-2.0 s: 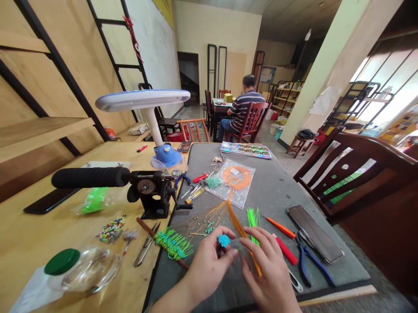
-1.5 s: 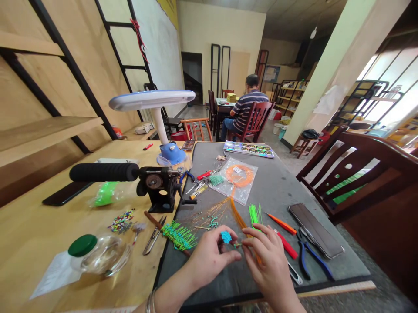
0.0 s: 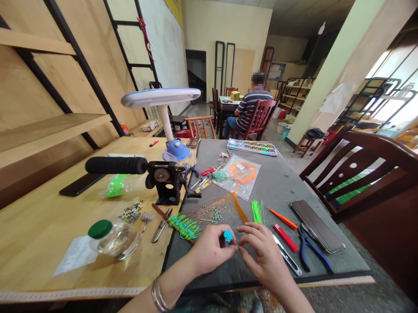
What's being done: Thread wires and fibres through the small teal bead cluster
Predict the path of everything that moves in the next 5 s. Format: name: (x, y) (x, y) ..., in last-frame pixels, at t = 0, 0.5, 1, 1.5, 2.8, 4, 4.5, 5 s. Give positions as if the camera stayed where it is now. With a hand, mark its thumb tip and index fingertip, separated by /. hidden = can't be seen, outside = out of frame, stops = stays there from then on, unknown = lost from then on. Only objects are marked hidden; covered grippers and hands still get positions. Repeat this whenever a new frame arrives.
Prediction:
teal bead cluster on a stick: (227, 236) (222, 240) (188, 230) (183, 231) (240, 272) (253, 224) (245, 232) (231, 229)
red lighter: (285, 237) (285, 237) (285, 237) (285, 237) (285, 237) (285, 237) (277, 228) (260, 251)
left hand: (237, 247)/(236, 247) (229, 248)/(227, 252) (202, 233)/(200, 238) (199, 233)/(195, 238) (236, 261)/(238, 266) (255, 232)/(252, 236) (261, 244)/(253, 245) (244, 226)/(245, 232)
right hand: (244, 245)/(239, 246) (239, 249)/(233, 249) (225, 256)/(220, 261) (215, 252)/(212, 257) (274, 257)/(268, 252) (284, 255)/(279, 249) (280, 229)/(279, 231) (264, 231)/(249, 251)

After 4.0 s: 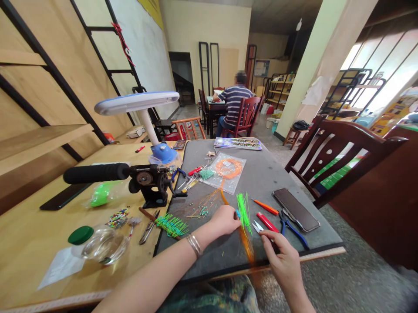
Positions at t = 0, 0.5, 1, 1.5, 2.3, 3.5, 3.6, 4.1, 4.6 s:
teal bead cluster on a stick: (238, 215) (226, 222) (214, 221) (212, 219) (213, 218) (213, 218) (213, 218) (200, 216) (163, 241)
red lighter: (268, 223) (261, 215) (240, 237) (231, 230) (231, 229) (231, 229) (231, 229) (266, 216) (270, 224)
left hand: (240, 222)/(237, 226) (239, 230)/(233, 232) (226, 217)/(227, 222) (224, 215)/(225, 221) (224, 215)/(226, 221) (224, 214)/(226, 221) (224, 214)/(226, 221) (212, 215)/(210, 220) (178, 240)/(179, 240)
right hand: (264, 238)/(260, 234) (263, 216)/(262, 218) (243, 218)/(231, 238) (231, 216)/(227, 235) (230, 215)/(227, 233) (230, 215)/(226, 234) (232, 214)/(226, 234) (260, 214)/(264, 217) (221, 271)/(212, 266)

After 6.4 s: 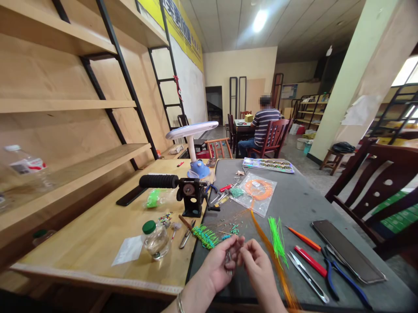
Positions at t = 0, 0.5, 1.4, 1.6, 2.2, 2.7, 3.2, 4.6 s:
teal bead cluster on a stick: (225, 238) (227, 237) (227, 237) (227, 237) (227, 237) (226, 237) (225, 236) (228, 229)
left hand: (236, 235)/(239, 238) (236, 234)/(240, 237) (236, 234)/(240, 237) (235, 234)/(240, 237) (236, 234)/(239, 236) (236, 233)/(239, 235) (237, 233)/(239, 236) (240, 227)/(240, 229)
right hand: (239, 246)/(245, 257) (237, 245)/(242, 254) (236, 243)/(241, 254) (236, 243)/(241, 254) (237, 241)/(240, 251) (236, 240)/(240, 250) (237, 239)/(238, 246) (240, 240)/(237, 240)

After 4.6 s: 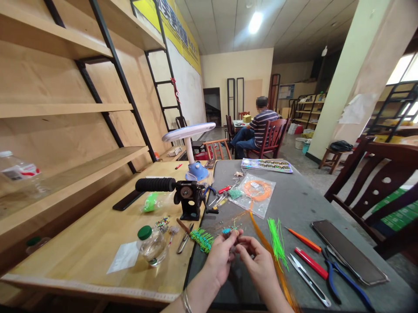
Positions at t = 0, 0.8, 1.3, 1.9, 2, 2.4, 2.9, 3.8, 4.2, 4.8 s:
teal bead cluster on a stick: (226, 232) (230, 225) (230, 222) (231, 221) (233, 222) (233, 223) (238, 229) (237, 221) (242, 231) (247, 244)
single green fibre strand: (234, 225) (239, 218) (239, 216) (240, 214) (242, 215) (243, 217) (250, 220) (247, 217) (255, 222) (258, 242)
left hand: (239, 230)/(238, 232) (241, 223)/(242, 225) (242, 221)/(243, 222) (243, 220)/(245, 223) (244, 221)/(245, 223) (245, 223)/(246, 223) (247, 229)/(247, 236) (248, 223)/(247, 227) (249, 233)/(250, 238) (256, 246)/(258, 242)
right hand: (238, 243)/(236, 243) (241, 234)/(240, 235) (242, 234)/(241, 232) (244, 233)/(243, 236) (244, 232)/(243, 236) (247, 233)/(244, 230) (255, 224)/(249, 228) (247, 233)/(246, 237) (258, 221)/(251, 223) (264, 237)/(257, 235)

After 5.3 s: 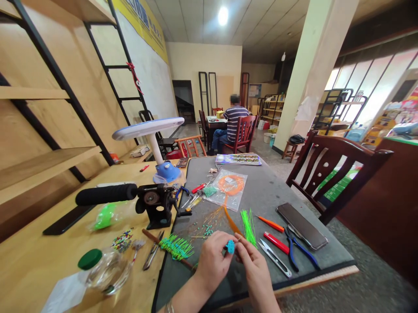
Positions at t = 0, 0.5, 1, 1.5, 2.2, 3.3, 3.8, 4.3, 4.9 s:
teal bead cluster on a stick: (230, 247) (225, 245) (226, 247) (226, 247) (224, 241) (228, 240) (226, 238) (221, 234) (220, 236)
red lighter: (277, 243) (277, 243) (277, 243) (277, 243) (268, 230) (246, 247) (248, 246) (286, 245) (275, 240)
left hand: (233, 245)/(238, 244) (230, 246)/(233, 247) (231, 247)/(234, 249) (232, 247)/(234, 248) (228, 241)/(231, 243) (232, 240)/(236, 242) (232, 239)/(235, 241) (231, 235)/(232, 237) (232, 237)/(231, 237)
right hand: (238, 244)/(234, 236) (242, 250)/(240, 234) (240, 251)/(238, 237) (238, 251)/(236, 238) (272, 235)/(269, 237) (244, 230)/(240, 253) (247, 227)/(243, 251) (253, 232)/(254, 232) (238, 231)/(234, 228)

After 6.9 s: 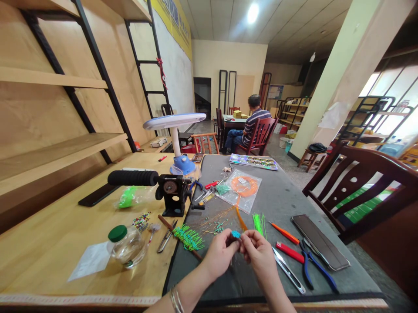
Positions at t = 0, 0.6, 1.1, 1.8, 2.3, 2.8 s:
right hand: (241, 233)/(242, 240) (242, 234)/(243, 241) (241, 237)/(242, 248) stops

